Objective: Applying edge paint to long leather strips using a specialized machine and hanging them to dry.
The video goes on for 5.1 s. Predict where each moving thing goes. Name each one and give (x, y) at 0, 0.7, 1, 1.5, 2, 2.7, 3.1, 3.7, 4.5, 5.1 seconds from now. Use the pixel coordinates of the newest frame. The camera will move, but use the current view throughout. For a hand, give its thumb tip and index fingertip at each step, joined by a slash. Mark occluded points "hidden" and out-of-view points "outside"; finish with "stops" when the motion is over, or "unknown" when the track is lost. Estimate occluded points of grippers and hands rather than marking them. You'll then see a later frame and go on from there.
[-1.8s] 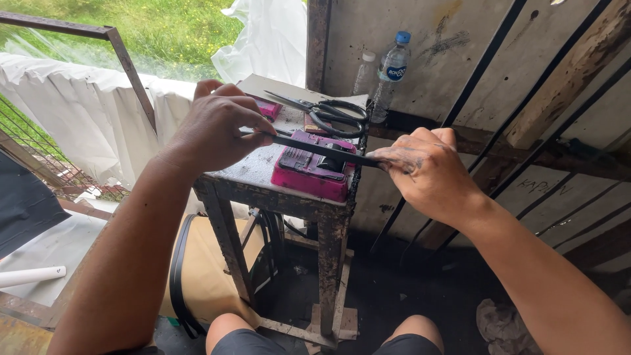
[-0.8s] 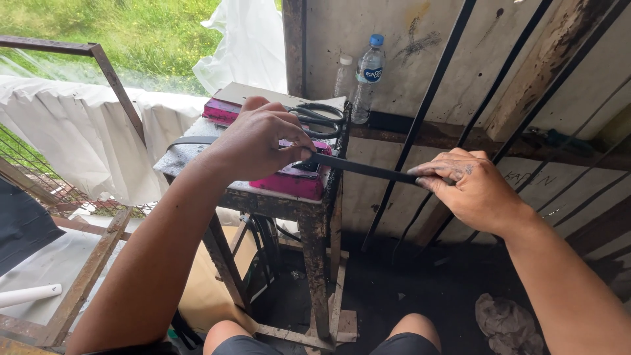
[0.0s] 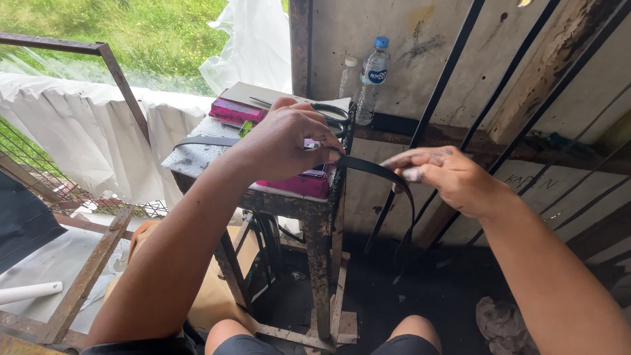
long black leather strip: (355, 164) (288, 149) (279, 145) (295, 151) (333, 159) (356, 162) (349, 161) (300, 148) (332, 158) (363, 165)
left hand: (341, 158)/(339, 150) (253, 145)/(252, 135) (239, 140)/(237, 132) (262, 144)/(260, 136) (303, 156)/(302, 151) (330, 155)/(328, 149) (334, 155)/(333, 146) (264, 142)/(261, 134) (295, 153)/(293, 145) (324, 155)/(320, 148)
right hand: (414, 170)/(386, 168) (356, 157)/(343, 157) (338, 154)/(333, 154) (361, 160)/(360, 159) (413, 173)/(399, 168) (427, 162)/(407, 166) (371, 155)/(357, 158) (347, 150)/(341, 151) (381, 162)/(374, 160) (412, 168)/(399, 164)

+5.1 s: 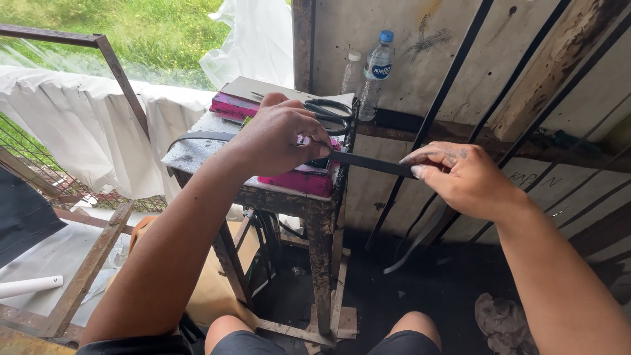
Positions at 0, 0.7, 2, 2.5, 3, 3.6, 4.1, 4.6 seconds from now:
long black leather strip: (370, 164) (343, 154) (343, 158) (374, 169) (373, 163) (353, 152) (319, 146) (341, 156)
left hand: (330, 153)/(326, 146) (309, 153)/(306, 140) (292, 148)/(291, 143) (328, 160)/(328, 157) (331, 151)/(330, 146) (332, 148)/(333, 139) (262, 142)/(260, 135) (289, 150)/(282, 144)
right hand: (420, 167)/(406, 163) (382, 151)/(369, 155) (394, 166)/(390, 165) (429, 174)/(415, 171) (419, 167)/(405, 167) (368, 155)/(351, 150) (349, 150)/(337, 151) (375, 158)/(361, 160)

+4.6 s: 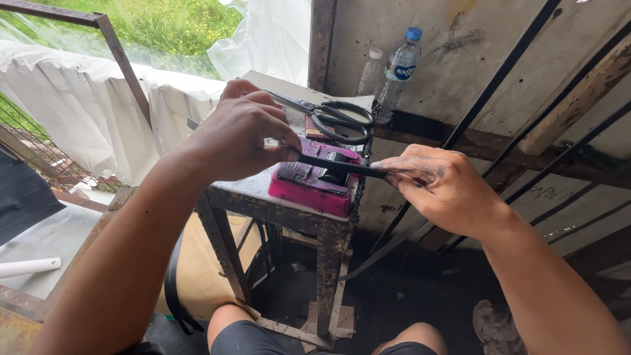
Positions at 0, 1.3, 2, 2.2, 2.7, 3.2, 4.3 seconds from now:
long black leather strip: (360, 171) (383, 170) (339, 166) (336, 166) (389, 179) (418, 183) (341, 163)
left hand: (302, 161)/(295, 153) (365, 161)/(358, 153) (278, 154)/(274, 145) (283, 153)/(277, 145) (324, 170)/(320, 159) (350, 167)/(348, 157) (266, 151)/(262, 140)
right hand: (396, 176)/(381, 176) (400, 171)/(382, 163) (368, 174)/(355, 169) (372, 176)/(356, 172) (418, 184)/(405, 180) (441, 185)/(423, 173) (371, 166)/(368, 170)

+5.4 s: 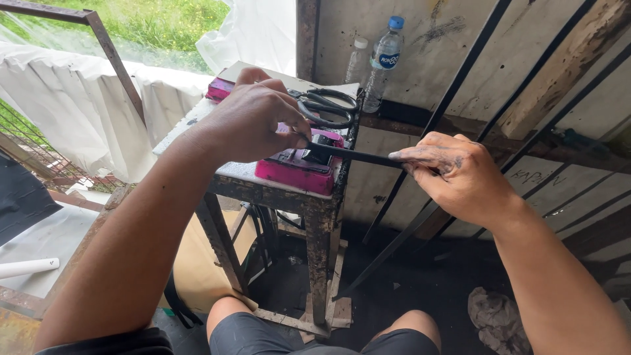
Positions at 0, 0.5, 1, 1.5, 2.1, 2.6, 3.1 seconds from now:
long black leather strip: (380, 161) (399, 166) (385, 158) (348, 147) (363, 154) (401, 160) (421, 166)
left hand: (311, 145)/(312, 139) (334, 147)/(335, 135) (343, 143)/(338, 130) (281, 135)/(278, 125) (302, 142)/(294, 131) (336, 147)/(338, 142) (352, 156)/(354, 146)
right hand: (413, 165)/(395, 159) (427, 169)/(413, 165) (397, 150)/(384, 151) (372, 145)/(366, 149) (387, 151)/(383, 154) (431, 162)/(416, 160) (450, 166)/(432, 160)

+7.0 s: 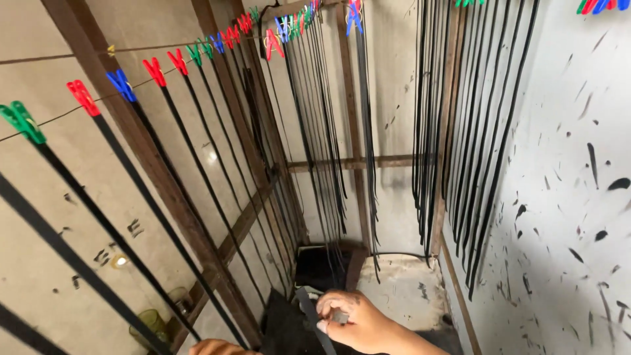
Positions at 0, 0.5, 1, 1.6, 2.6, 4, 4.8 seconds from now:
long black leather strip: (321, 337) (371, 279) (387, 227) (400, 179) (407, 145) (403, 145) (385, 151)
blue clothespin: (354, 18) (354, 18) (354, 18) (354, 18) (375, 7) (376, 12) (362, 5)
right hand: (320, 323)/(325, 320) (366, 230)/(366, 233) (390, 143)/(392, 139) (400, 85)/(404, 80) (408, 46)/(402, 32) (401, 42)/(392, 25) (379, 48)/(371, 27)

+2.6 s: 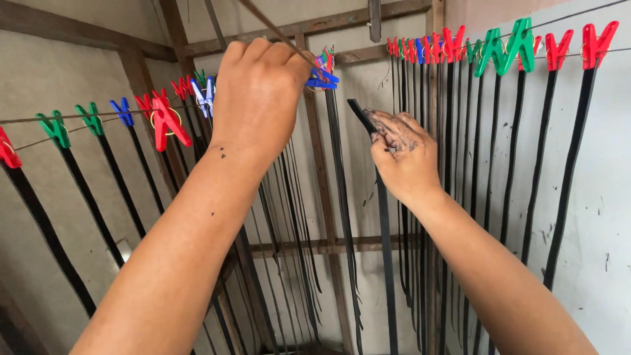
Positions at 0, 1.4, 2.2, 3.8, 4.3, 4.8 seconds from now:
long black leather strip: (387, 256) (381, 260) (357, 264) (336, 246) hidden hidden
blue clothespin: (321, 79) (327, 88) (305, 77) (305, 77) hidden hidden
left hand: (272, 77)/(292, 80) (291, 69)/(308, 72) (243, 179)/(267, 125) unknown
right hand: (381, 136)/(371, 117) (371, 131)/(354, 108) (338, 138)/(324, 108) unknown

